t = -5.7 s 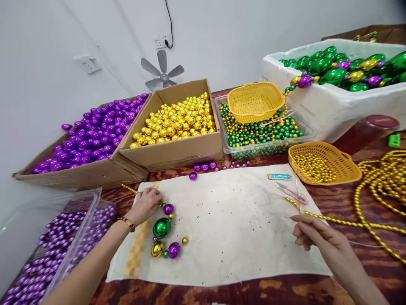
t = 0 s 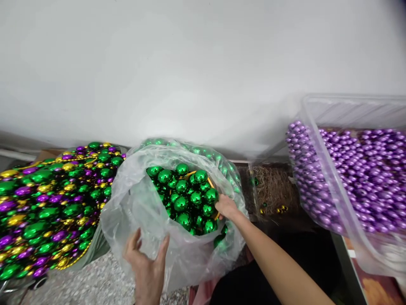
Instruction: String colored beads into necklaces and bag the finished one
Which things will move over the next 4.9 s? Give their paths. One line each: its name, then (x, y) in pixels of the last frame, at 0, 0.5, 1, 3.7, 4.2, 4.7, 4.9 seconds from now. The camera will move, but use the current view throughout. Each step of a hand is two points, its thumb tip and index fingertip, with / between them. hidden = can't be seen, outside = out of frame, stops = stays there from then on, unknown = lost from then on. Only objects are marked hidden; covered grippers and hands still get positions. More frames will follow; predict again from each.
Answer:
yellow plastic basket for large green beads: (199, 200) (196, 194) (197, 191) hidden hidden hidden hidden
left hand: (172, 235)/(146, 225) (179, 198)/(170, 181) (168, 195)/(160, 182) unknown
right hand: (213, 205)/(215, 204) (217, 201)/(218, 200) (218, 198)/(220, 199) unknown

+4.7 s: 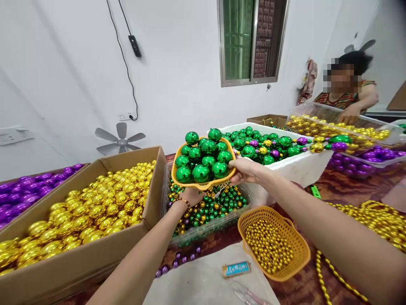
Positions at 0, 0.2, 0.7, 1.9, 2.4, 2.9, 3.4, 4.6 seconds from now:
yellow plastic basket for large green beads: (204, 165) (199, 167) (192, 177) (192, 180) (192, 178) (190, 182) stops
large green bead: hidden hidden hidden (186, 153) (187, 152) (181, 160) outside outside
left hand: (205, 191)/(203, 187) (206, 203)/(204, 196) (205, 220)/(205, 202) (190, 154)/(184, 147) (190, 153)/(185, 148) (179, 158)/(182, 155) outside outside
right hand: (226, 166)/(224, 170) (216, 169)/(216, 173) (203, 182)/(204, 184) (204, 187)/(205, 190) (203, 183)/(204, 188) unknown

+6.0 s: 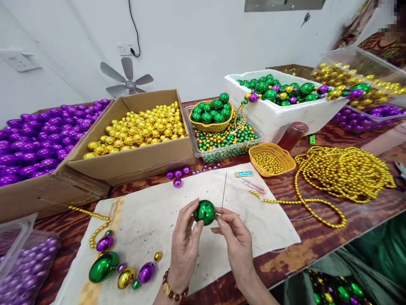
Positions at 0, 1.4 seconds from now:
long beading needle: (224, 191) (199, 236)
large green bead: (205, 213) (168, 199)
left hand: (202, 223)/(199, 203) (163, 204)/(160, 188)
right hand: (221, 219)/(218, 222) (213, 260)/(209, 267)

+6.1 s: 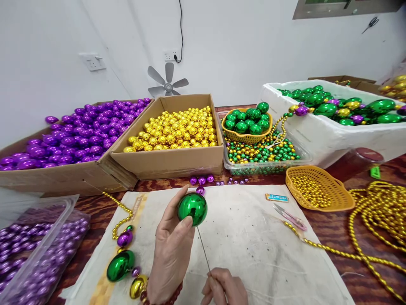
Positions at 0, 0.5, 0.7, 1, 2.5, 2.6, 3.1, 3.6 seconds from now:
long beading needle: hidden hidden hidden (212, 210) (237, 213) (233, 215) (232, 219) (238, 210)
large green bead: (192, 208) (210, 231) (207, 229) (216, 235) (245, 232) (243, 236) (241, 238) (237, 233)
small light purple bead: hidden hidden hidden hidden (230, 198) (227, 200) (226, 202) (237, 221)
left hand: (188, 214)/(183, 190) (209, 241)/(201, 206) (207, 240)/(200, 206) (216, 244)/(210, 212) (229, 196)/(232, 193) (226, 199)/(230, 195) (224, 202)/(228, 196) (242, 203)/(243, 206)

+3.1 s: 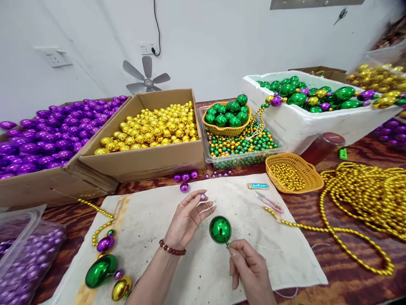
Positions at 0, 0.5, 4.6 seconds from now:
long beading needle: (212, 212) (217, 202) hidden
large green bead: (220, 229) (219, 225) (171, 255)
small light purple bead: (203, 197) (219, 213) (188, 244)
left hand: (201, 196)/(206, 190) (218, 196)/(220, 198) (185, 179)/(189, 166)

